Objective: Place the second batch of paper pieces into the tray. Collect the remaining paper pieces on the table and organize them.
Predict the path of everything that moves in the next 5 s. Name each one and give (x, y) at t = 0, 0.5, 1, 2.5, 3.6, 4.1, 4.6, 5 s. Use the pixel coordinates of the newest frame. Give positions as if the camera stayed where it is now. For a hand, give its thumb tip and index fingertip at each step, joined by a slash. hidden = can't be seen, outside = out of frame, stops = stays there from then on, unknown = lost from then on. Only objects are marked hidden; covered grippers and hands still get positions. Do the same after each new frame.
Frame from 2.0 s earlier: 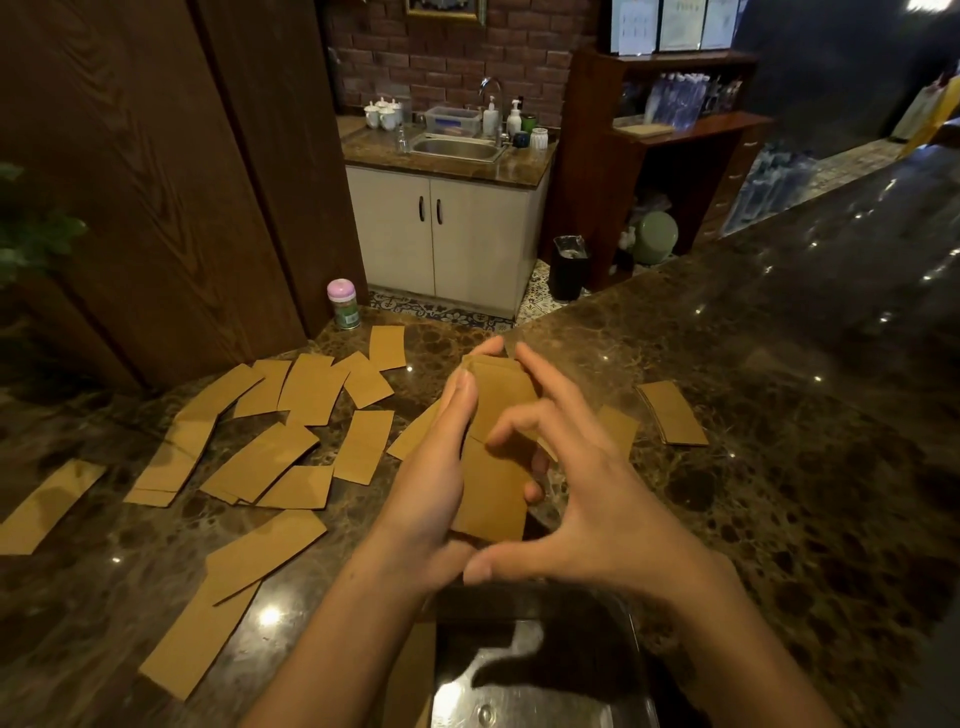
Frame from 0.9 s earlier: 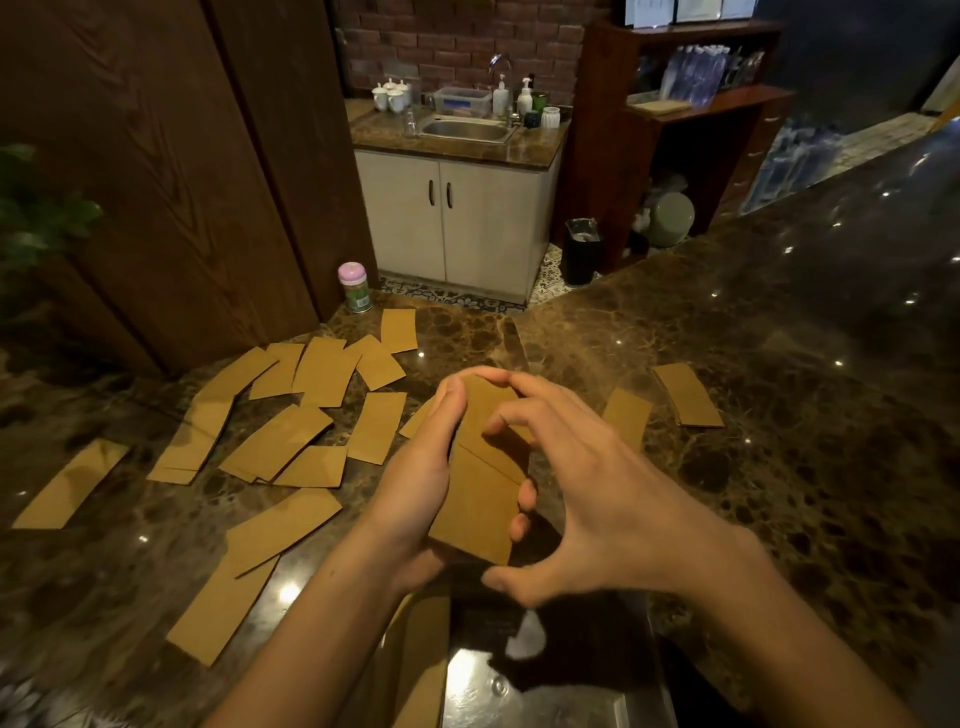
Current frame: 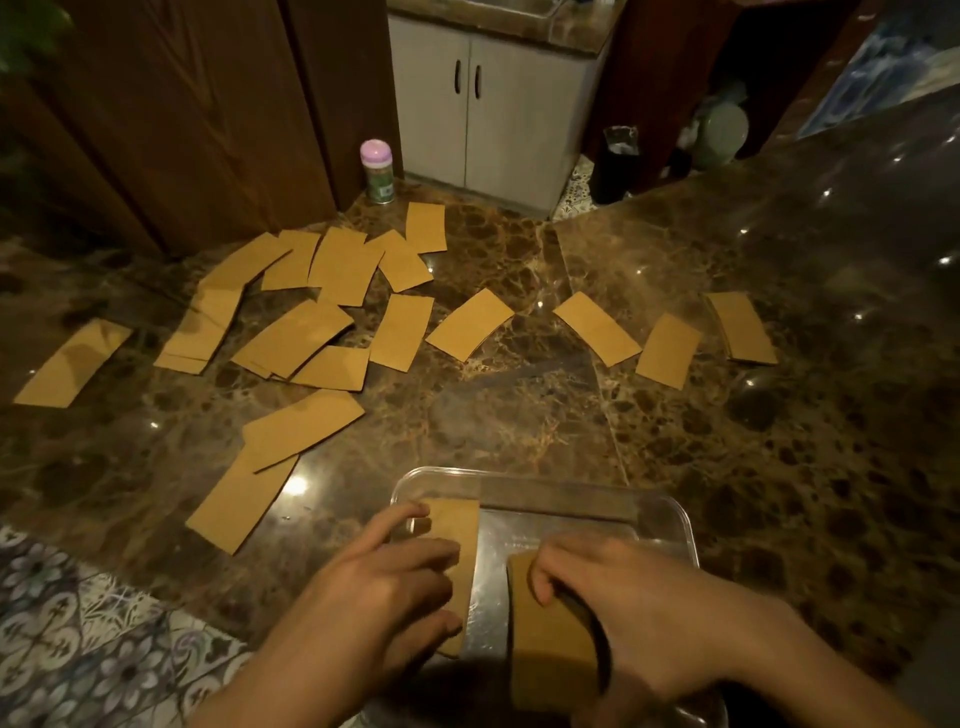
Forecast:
stack of brown paper sleeves: (550, 633) (509, 598) (506, 577) (508, 534) stops
stack of brown paper sleeves: hidden hidden hidden (660, 336) (470, 274) (383, 266) (404, 258) (399, 271)
left hand: (463, 638)/(444, 632) (409, 695)/(427, 633) (437, 656)/(448, 609) (512, 342)/(480, 307) (404, 309)/(373, 285) (349, 321)/(274, 292) (329, 283)/(295, 284) (376, 235)/(385, 220)
right hand: (574, 719)/(536, 603) (519, 679)/(489, 559) (509, 656)/(489, 547) (649, 342)/(668, 331) (452, 282)/(459, 278) (370, 286)/(420, 274) (395, 275)/(390, 266) (404, 262)/(394, 241)

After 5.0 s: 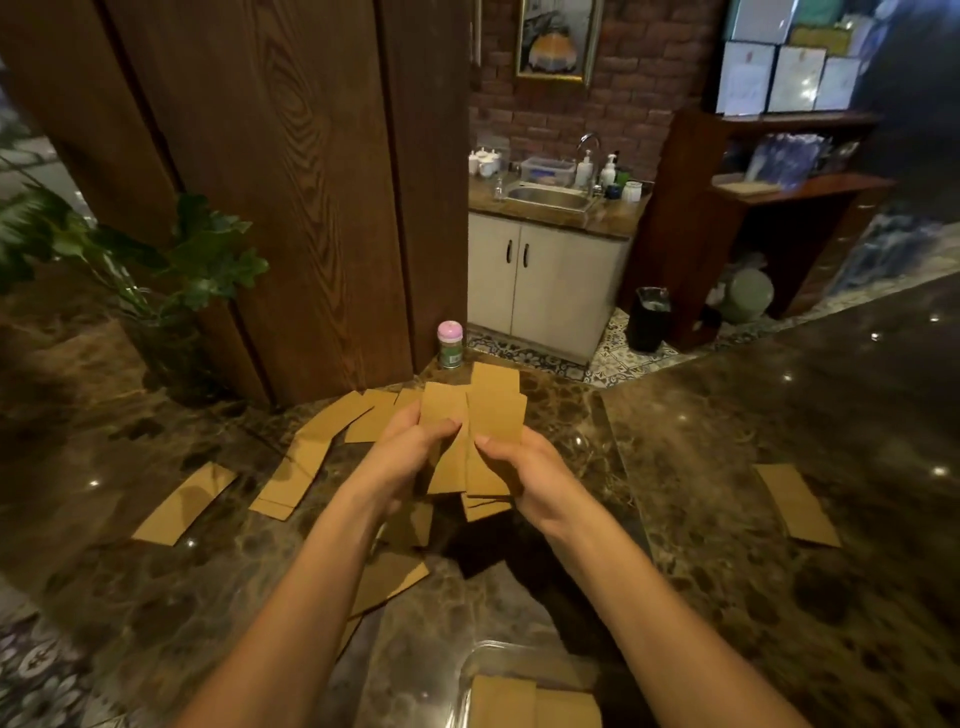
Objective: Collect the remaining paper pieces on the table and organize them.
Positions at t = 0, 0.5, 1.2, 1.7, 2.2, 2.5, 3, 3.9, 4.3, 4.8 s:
stack of brown paper sleeves: (474, 446) (564, 458) (606, 475) (604, 493) (609, 521) (631, 555) (664, 528) (622, 490) (634, 503) (630, 501)
left hand: (459, 417)/(466, 404) (552, 411)/(559, 403) (572, 425)/(588, 416) (608, 440)/(614, 418) (572, 402)/(619, 424) (596, 430)/(659, 458) (672, 513)/(685, 493) (652, 489)/(631, 450) (625, 485)/(584, 433) (620, 498)/(583, 458)
right hand: (479, 439)/(471, 419) (569, 448)/(559, 422) (619, 459)/(605, 434) (620, 456)/(610, 418) (578, 650)/(588, 521) (595, 679)/(617, 547) (647, 657)/(666, 509) (666, 576)/(677, 554) (726, 529)/(706, 462) (700, 498)/(694, 450)

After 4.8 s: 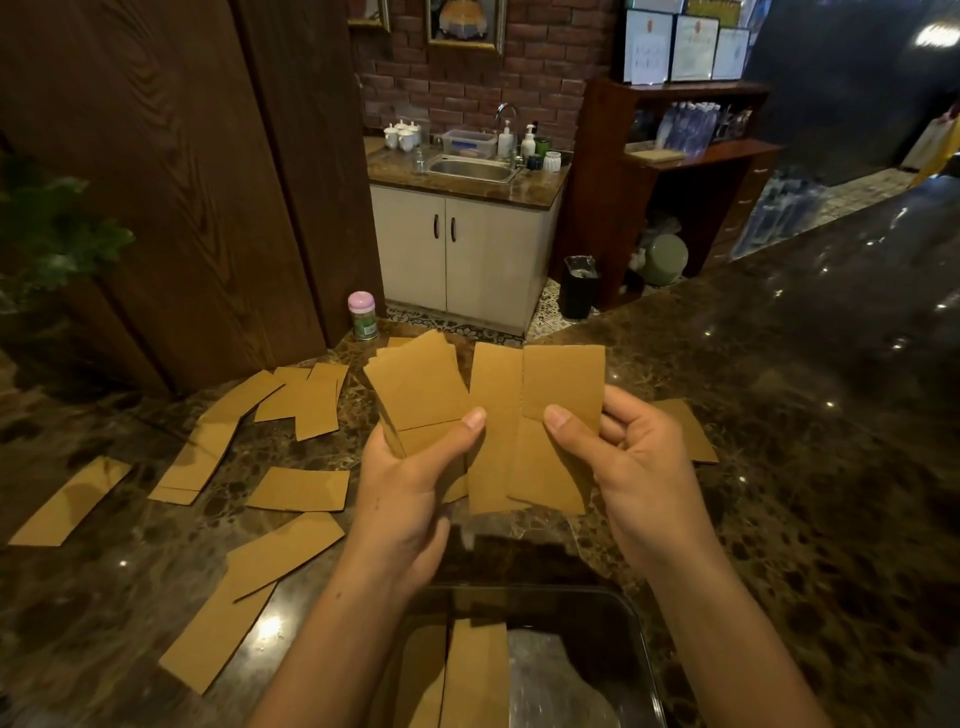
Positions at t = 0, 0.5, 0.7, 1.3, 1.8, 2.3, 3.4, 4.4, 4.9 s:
stack of brown paper sleeves: (495, 425) (473, 424) (489, 438) (510, 442) (488, 422) (521, 422) (513, 427) (523, 424) (528, 419)
left hand: (482, 421)/(451, 391) (457, 390)/(486, 393) (482, 403)/(488, 396) (517, 461)/(492, 405) (469, 422)/(438, 377) (492, 412)/(485, 382) (499, 414)/(478, 369) (475, 414)/(467, 385) (485, 418)/(478, 399)
right hand: (555, 414)/(553, 374) (566, 447)/(548, 401) (581, 462)/(522, 445) (553, 422)/(543, 386) (546, 435)/(561, 391) (580, 402)/(583, 363) (557, 409)/(535, 380) (587, 400)/(567, 370) (568, 391)/(550, 353)

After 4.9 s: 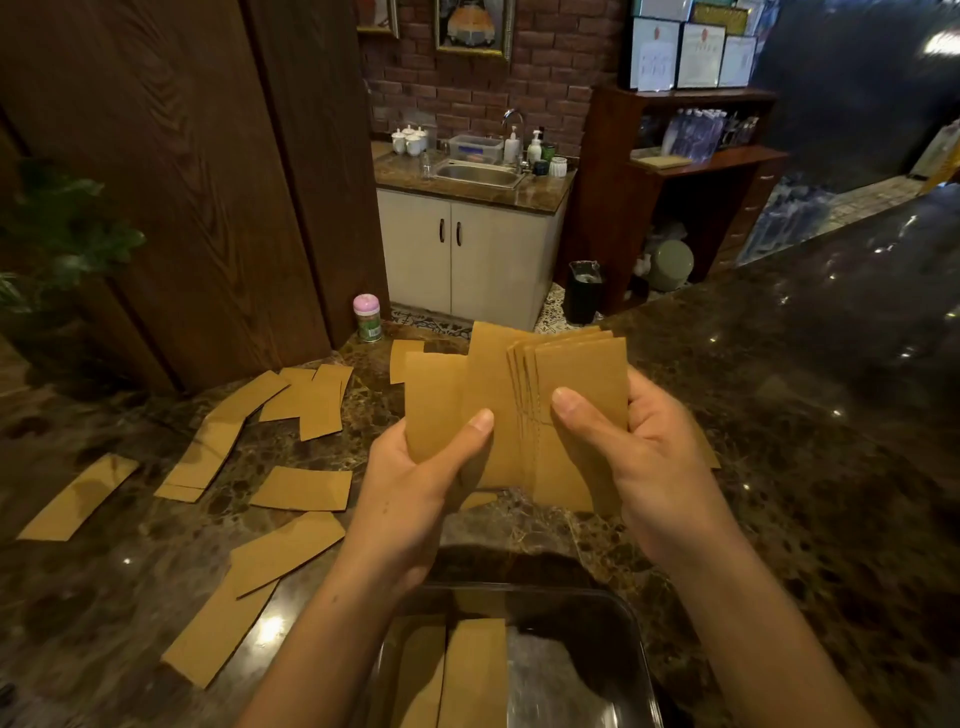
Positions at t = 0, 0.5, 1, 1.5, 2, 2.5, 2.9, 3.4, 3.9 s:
stack of brown paper sleeves: (528, 420) (504, 457) (534, 451) (534, 424) (557, 433) (563, 416) (533, 472) (556, 457) (541, 445)
left hand: (485, 419)/(479, 400) (491, 461)/(479, 427) (509, 482)/(492, 451) (493, 434)/(471, 395) (469, 399)/(499, 398) (463, 399)/(510, 408) (498, 456)/(483, 384) (523, 494)/(544, 455) (478, 422)/(467, 390)
right hand: (567, 393)/(550, 356) (577, 516)/(527, 496) (540, 455)/(541, 448) (565, 394)/(546, 366) (577, 401)/(557, 374) (561, 442)/(539, 390) (606, 513)/(523, 476) (540, 455)/(535, 436) (544, 420)/(529, 384)

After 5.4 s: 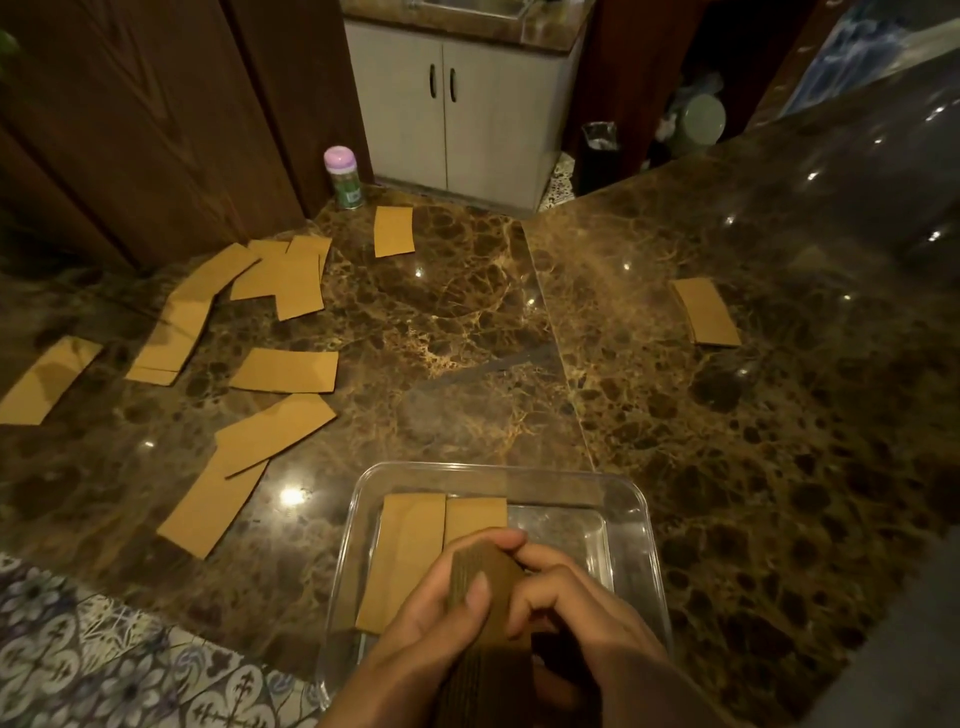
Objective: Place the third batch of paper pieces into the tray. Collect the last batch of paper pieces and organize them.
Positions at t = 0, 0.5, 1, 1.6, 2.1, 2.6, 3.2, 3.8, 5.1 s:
stack of brown paper sleeves: hidden (484, 608) (537, 588) (539, 581) (535, 571) (532, 559) (538, 538) stops
bunch of brown paper sleeves: hidden hidden hidden hidden hidden hidden (239, 430) (280, 416) (312, 340)

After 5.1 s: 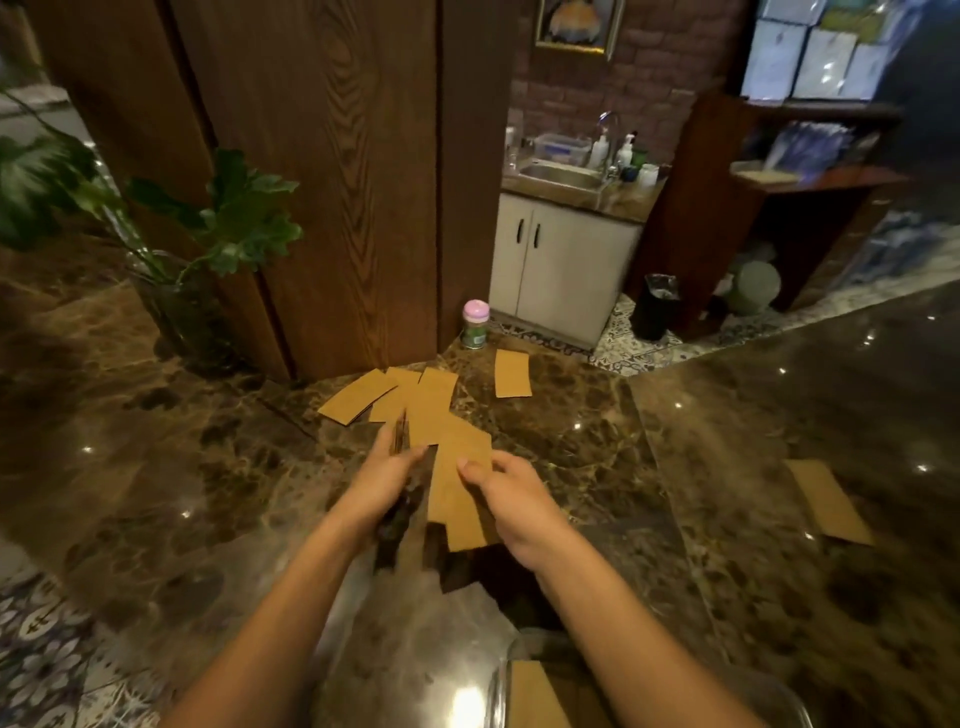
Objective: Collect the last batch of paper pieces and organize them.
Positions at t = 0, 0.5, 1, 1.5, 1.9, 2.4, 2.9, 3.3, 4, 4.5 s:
bunch of brown paper sleeves: (459, 483) (590, 516) (724, 608) (726, 544) (736, 540) (659, 492) (689, 496) (684, 493) (645, 468) (675, 492)
left hand: (431, 435)/(416, 414) (592, 422)/(613, 410) (731, 459)/(765, 499) (714, 504)/(739, 477) (750, 531)/(742, 477) (722, 528)/(661, 447) (706, 495)/(702, 463) (721, 513)/(657, 440) (662, 471)/(593, 409) (722, 496)/(679, 445)
right hand: (459, 460)/(450, 460) (554, 546)/(595, 458) outside/(721, 598) (717, 678)/(741, 542) (757, 616)/(754, 480) (768, 592)/(764, 476) (774, 518)/(753, 533) (823, 492)/(802, 462) (768, 558)/(741, 518) (745, 537)/(721, 496)

